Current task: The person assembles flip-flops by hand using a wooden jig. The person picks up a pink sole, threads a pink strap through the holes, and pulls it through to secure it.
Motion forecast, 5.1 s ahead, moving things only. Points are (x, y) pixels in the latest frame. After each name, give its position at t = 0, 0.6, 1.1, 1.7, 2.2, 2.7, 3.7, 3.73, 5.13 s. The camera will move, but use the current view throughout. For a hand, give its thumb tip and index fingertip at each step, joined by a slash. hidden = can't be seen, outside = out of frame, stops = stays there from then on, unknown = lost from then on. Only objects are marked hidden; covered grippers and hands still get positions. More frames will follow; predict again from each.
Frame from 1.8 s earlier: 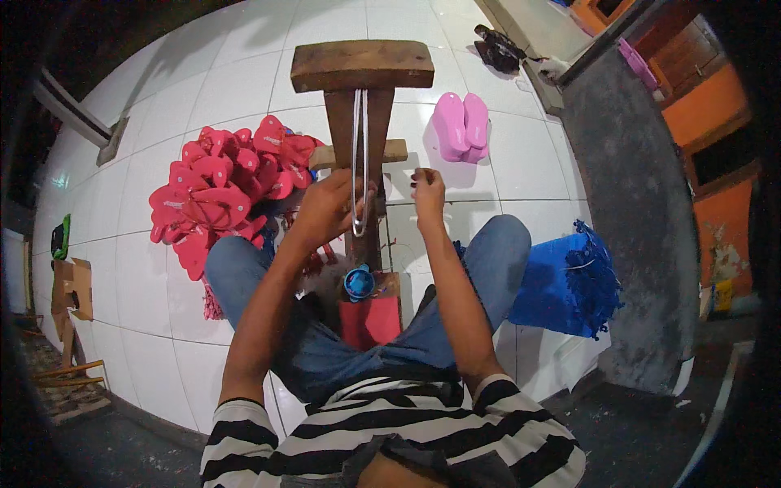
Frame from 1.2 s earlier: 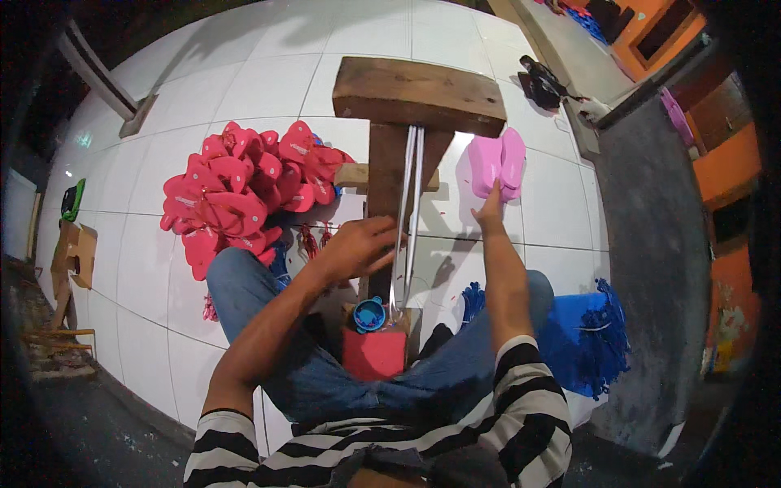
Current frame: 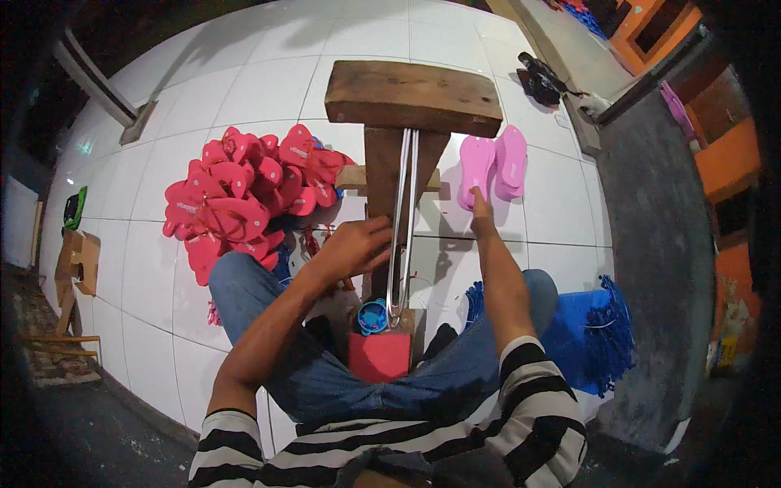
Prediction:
stack of pink soles: (476, 171) (442, 197) (443, 189) (439, 225) (442, 238) stops
stack of pink soles: (511, 161) (511, 161) (511, 161) (511, 161) (495, 162) (487, 163) (491, 177) (493, 178) (478, 235)
left hand: (387, 251)/(384, 240) (379, 252)/(383, 240) (377, 252)/(379, 240) (390, 263)/(398, 250) (393, 260)/(392, 251) (380, 259)/(381, 250) stops
right hand: (472, 187)/(475, 190) (447, 218)/(473, 225) (428, 222)/(460, 196) (416, 255)/(456, 238) (494, 166)/(517, 156) (483, 176)/(500, 170) (482, 199)/(501, 183) (480, 201)/(500, 184) (465, 247)/(491, 238)

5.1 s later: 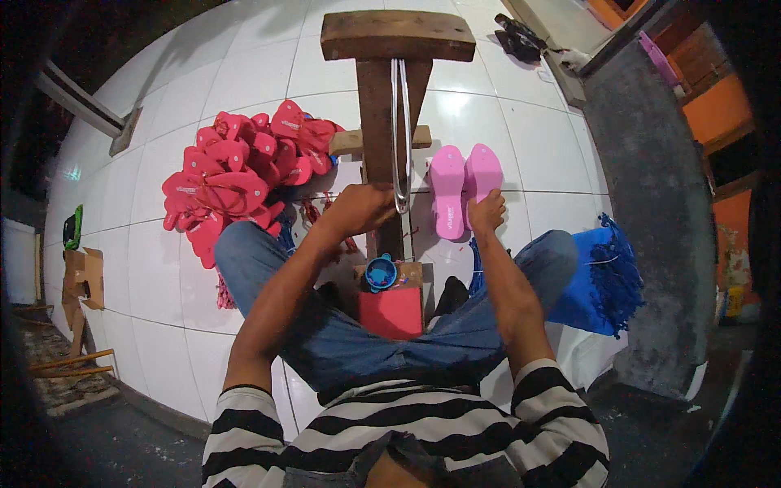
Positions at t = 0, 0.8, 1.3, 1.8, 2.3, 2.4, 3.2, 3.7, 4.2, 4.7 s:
pink flip-flop sole: hidden (451, 179) (413, 209) (388, 203) (395, 238) (400, 249) (331, 238) (324, 230) (333, 236) (328, 237)
left hand: (392, 210)/(393, 198) (388, 209)/(392, 194) (413, 208)/(407, 187) (387, 218)/(377, 193) (395, 251)/(389, 226) (400, 262)/(394, 236) (323, 248)/(302, 227) (323, 238)/(304, 218) (331, 243)/(316, 225) (322, 242)/(306, 224)
right hand: (471, 200)/(497, 190) (437, 198)/(469, 194) (398, 240)/(424, 216) (388, 221)/(395, 199) (406, 256)/(410, 223) (411, 263)/(417, 231) (401, 246)/(408, 219) (378, 285)/(383, 261) (380, 284)/(382, 263) (462, 267)/(426, 232)

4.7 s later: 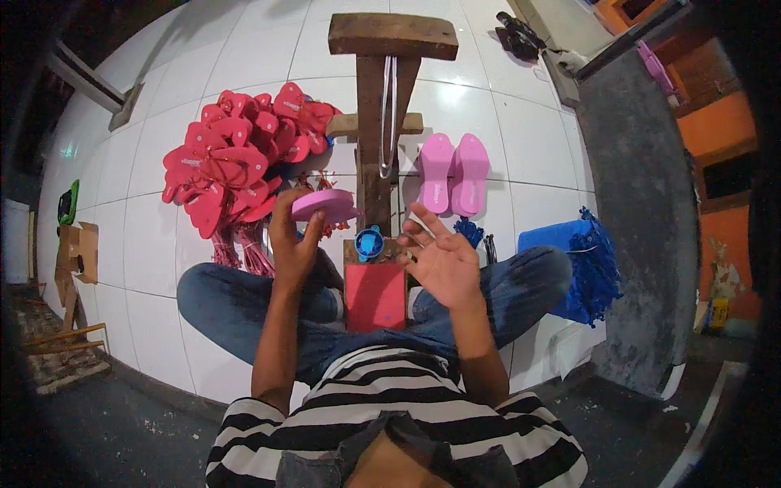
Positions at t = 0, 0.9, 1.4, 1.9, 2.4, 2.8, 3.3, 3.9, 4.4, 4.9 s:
pink flip-flop sole: (325, 206) (334, 195) (345, 188) (339, 188) (327, 189) (329, 189) (330, 192) (336, 196) (338, 196) (348, 196)
left hand: (320, 210)/(306, 193) (332, 199)/(319, 180) (341, 188)/(333, 171) (337, 187)/(326, 172) (326, 188)/(314, 173) (329, 190)/(315, 174) (329, 192)/(317, 177) (334, 195)/(323, 180) (337, 196)/(326, 178) (348, 194)/(337, 176)
right hand: (443, 239)/(413, 206) (399, 183)/(388, 143) (395, 174)/(393, 110) (396, 134)/(394, 80) (379, 259)/(381, 243) (377, 264)/(375, 252) (381, 263)/(377, 254) (424, 179)/(423, 170) (426, 149)/(411, 126) (418, 98)/(406, 80)

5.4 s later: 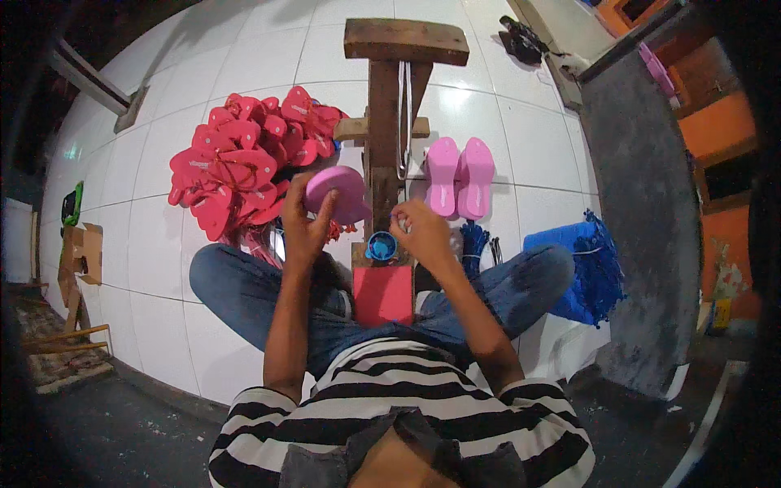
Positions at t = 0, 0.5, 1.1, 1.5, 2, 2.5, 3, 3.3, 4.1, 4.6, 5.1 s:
right hand: (395, 224)/(401, 213) (397, 225)/(392, 219) (415, 200)/(415, 184) (385, 250)/(385, 240) (393, 250)/(389, 240) (421, 180)/(416, 166) (416, 130)/(402, 101) (413, 115)/(405, 99) (397, 112)/(400, 87) (405, 126)/(420, 103) (403, 156)/(410, 149)

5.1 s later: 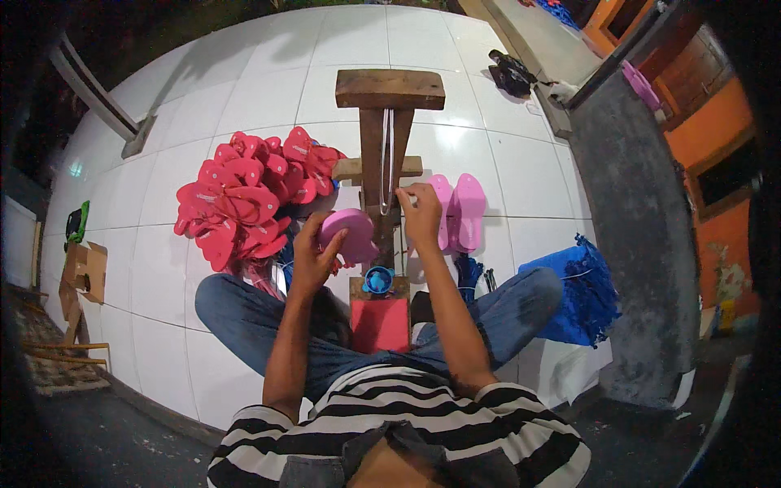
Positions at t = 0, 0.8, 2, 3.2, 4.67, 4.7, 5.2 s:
pink flip-flop sole: (348, 235) (383, 221) (389, 85) stops
pink flip-flop sole: hidden hidden (468, 204) (390, 227) (392, 138) stops
left hand: (344, 231)/(337, 218) (374, 251)/(361, 228) (343, 227)/(335, 217) (370, 255)/(362, 228) (380, 225)/(388, 216) (380, 226)/(387, 217) (383, 279)/(366, 270)
right hand: (397, 195)/(404, 188) (404, 241)/(412, 220) (454, 226)/(485, 219) (402, 251)/(411, 225) (419, 193)/(425, 189) (420, 194)/(425, 190) (427, 229)/(452, 226)

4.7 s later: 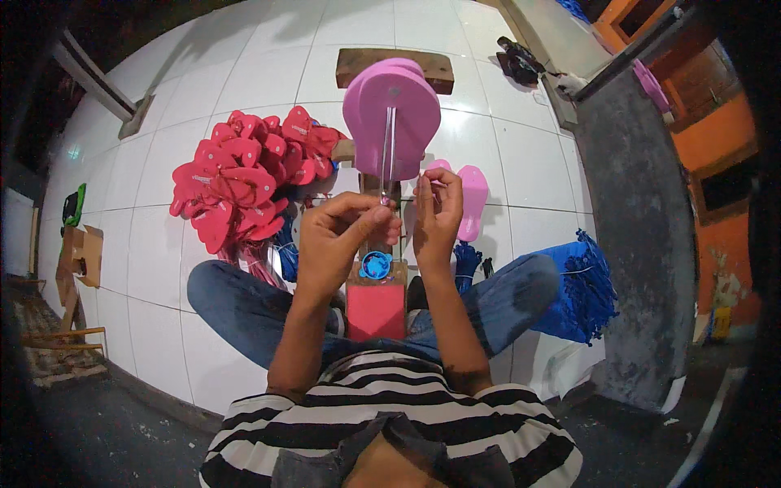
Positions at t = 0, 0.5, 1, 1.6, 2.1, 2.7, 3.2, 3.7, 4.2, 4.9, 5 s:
pink flip-flop sole: hidden (437, 190) (421, 224) (372, 227) (383, 197) (384, 115) stops
pink flip-flop sole: hidden hidden hidden hidden hidden hidden (471, 195) (427, 232) (393, 225) (396, 155) (395, 124)
left hand: (380, 213)/(388, 203) (381, 264)/(364, 254) (389, 227)/(378, 202) (365, 267)/(347, 239) (383, 221)/(357, 192) (380, 113)/(314, 75) (374, 233)/(372, 224) (414, 238)/(410, 207) (367, 247)/(367, 218) (383, 159)/(351, 147) (379, 128)/(338, 120)
right hand: (422, 180)/(428, 175) (427, 214)/(453, 212) (391, 256)/(414, 248) (395, 256)/(405, 235) (411, 223)/(420, 196) (410, 136)/(445, 122) (455, 215)/(485, 215) (391, 266)/(446, 245) (402, 243)/(421, 218) (412, 173)/(462, 128) (409, 142)/(474, 103)

